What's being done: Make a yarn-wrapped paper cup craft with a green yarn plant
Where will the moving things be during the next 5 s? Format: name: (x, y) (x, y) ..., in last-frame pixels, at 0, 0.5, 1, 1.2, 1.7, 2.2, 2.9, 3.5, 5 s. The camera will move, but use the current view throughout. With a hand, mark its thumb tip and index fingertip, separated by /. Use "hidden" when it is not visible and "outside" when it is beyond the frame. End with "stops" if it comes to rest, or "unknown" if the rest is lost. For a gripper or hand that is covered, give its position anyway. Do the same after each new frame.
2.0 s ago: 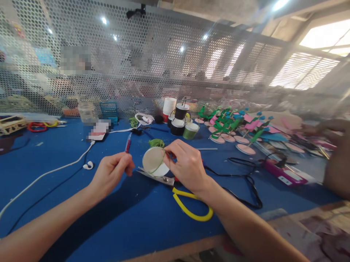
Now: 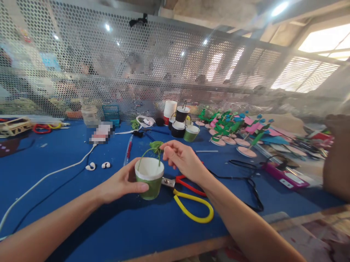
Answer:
green yarn-wrapped paper cup: (149, 178) (150, 192) (151, 191) (153, 190) (154, 194) (156, 202) (156, 179) (154, 179) (147, 173)
left hand: (151, 188)/(154, 165) (142, 194)/(161, 175) (147, 172)/(150, 173) (149, 174)/(151, 168) (154, 210)/(161, 178) (150, 225)/(165, 187) (154, 193)/(153, 194) (153, 192)/(150, 194) (149, 183)/(150, 185)
right hand: (161, 150)/(159, 153) (164, 150)/(157, 161) (153, 171)/(158, 183) (155, 168)/(159, 182) (153, 177)/(151, 172) (153, 182)/(155, 183) (163, 164)/(161, 170) (158, 167)/(159, 168) (152, 171)/(153, 176)

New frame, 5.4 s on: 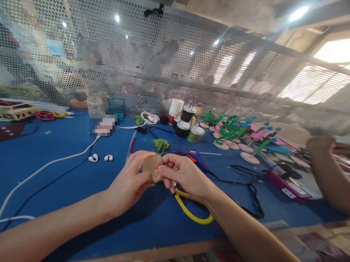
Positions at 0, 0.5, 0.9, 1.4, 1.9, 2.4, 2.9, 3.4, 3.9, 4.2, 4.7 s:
green yarn-wrapped paper cup: (152, 169) (152, 169) (152, 169) (150, 169) (150, 169) (158, 183) (158, 192) (158, 182) (150, 179) (151, 168) (152, 171)
left hand: (152, 177)/(156, 178) (153, 178)/(154, 181) (152, 178)/(152, 182) (152, 179)/(150, 183) (152, 179)/(150, 183) (153, 176)/(146, 175) (155, 188)/(154, 184) (154, 182)/(147, 181) (146, 160)/(149, 167) (147, 157)/(147, 164) (149, 159)/(143, 167)
right hand: (157, 167)/(158, 169) (157, 165)/(158, 167) (159, 161)/(159, 165) (160, 161)/(157, 165) (154, 169)/(155, 167) (171, 146)/(166, 150) (153, 173)/(156, 160) (163, 155)/(162, 157) (160, 160)/(160, 165) (142, 188)/(152, 146) (144, 185)/(147, 153)

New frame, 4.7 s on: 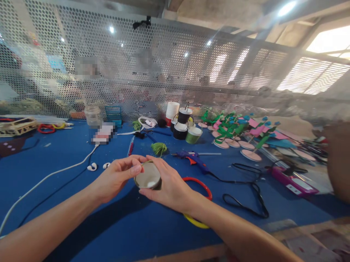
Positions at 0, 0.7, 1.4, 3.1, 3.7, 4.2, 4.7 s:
green yarn-wrapped paper cup: (148, 178) (173, 114) (165, 124) stops
red and white paper cup: (172, 111) (172, 111) (172, 111) (173, 93) (149, 163) (148, 186) (138, 189)
left hand: (144, 166)/(139, 174) (137, 148)/(136, 147) (140, 149)/(141, 149) (145, 145)/(146, 144) (146, 147)/(146, 139) (151, 178)/(148, 177) (137, 201)/(146, 199)
right hand: (142, 192)/(144, 159) (171, 113)/(180, 101) (161, 124)/(167, 116) (174, 94)/(173, 94) (155, 151)/(153, 152) (166, 155)/(169, 163) (170, 168)/(175, 173)

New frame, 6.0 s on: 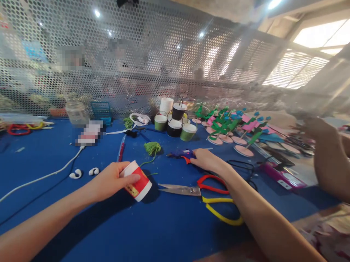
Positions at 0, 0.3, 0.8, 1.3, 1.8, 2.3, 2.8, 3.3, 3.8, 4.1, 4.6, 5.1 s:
red and white paper cup: (136, 181) (134, 178) (131, 174) (130, 168) (134, 170) stops
blue hot glue gun: (187, 155) (187, 156) (180, 141) (181, 148) (178, 166) (175, 171) (173, 171) (174, 170) (175, 170) (177, 168) (175, 171) (174, 171)
left hand: (144, 176)/(141, 177) (140, 170)/(138, 168) (133, 179)/(134, 159) (137, 180)/(132, 165) (143, 169)/(139, 160) (143, 170)/(140, 158) (143, 170)/(138, 157) (143, 170)/(137, 158) (142, 169)/(138, 158) (141, 169)/(138, 160) (143, 171)/(139, 159) (144, 171)/(139, 158)
right hand: (193, 158)/(193, 161) (193, 161)/(192, 159) (179, 150)/(183, 152) (170, 156)/(166, 160) (164, 174)/(165, 177) (163, 177)/(164, 179) (164, 176)/(163, 180) (166, 175)/(165, 179) (167, 174)/(166, 178) (167, 172)/(167, 177) (167, 174)/(165, 180) (167, 176)/(164, 180)

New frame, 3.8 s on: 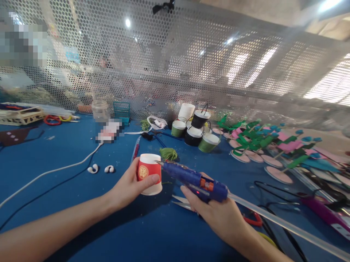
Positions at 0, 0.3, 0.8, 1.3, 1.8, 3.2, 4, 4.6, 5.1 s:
blue hot glue gun: (197, 183) (200, 181) (197, 184) (196, 184) (200, 180) (203, 180) (197, 185) (203, 177) (200, 181)
left hand: (160, 174)/(154, 161) (158, 174)/(154, 163) (160, 177)/(155, 162) (161, 177)/(156, 161) (159, 174)/(154, 160) (154, 173)/(153, 161) (159, 175)/(157, 162) (150, 171)/(151, 157) (154, 174)/(154, 159)
right hand: (188, 185)/(185, 189) (188, 184)/(187, 188) (188, 186)/(185, 192) (187, 188)/(183, 191) (190, 183)/(187, 187) (191, 183)/(190, 188) (184, 187)/(184, 193) (190, 184)/(197, 203) (185, 188)/(194, 208)

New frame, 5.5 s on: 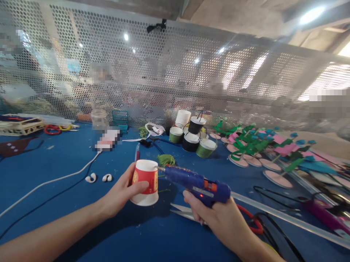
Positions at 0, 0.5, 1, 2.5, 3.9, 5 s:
red and white paper cup: (145, 182) (145, 183) (144, 179) (158, 213) stops
blue hot glue gun: (199, 185) (197, 186) (200, 177) (210, 175) stops
green yarn bundle with loose strand: (166, 160) (166, 160) (166, 160) (166, 160) (170, 169) (170, 166)
left hand: (148, 180)/(150, 165) (150, 181)/(150, 167) (148, 178)/(148, 166) (156, 178)/(161, 176) (160, 207)/(162, 212) (152, 218)/(149, 223)
right hand: (186, 192)/(193, 210) (185, 193)/(193, 214) (186, 187)/(186, 195) (169, 188)/(169, 187) (177, 209)/(175, 214) (179, 212)/(180, 218)

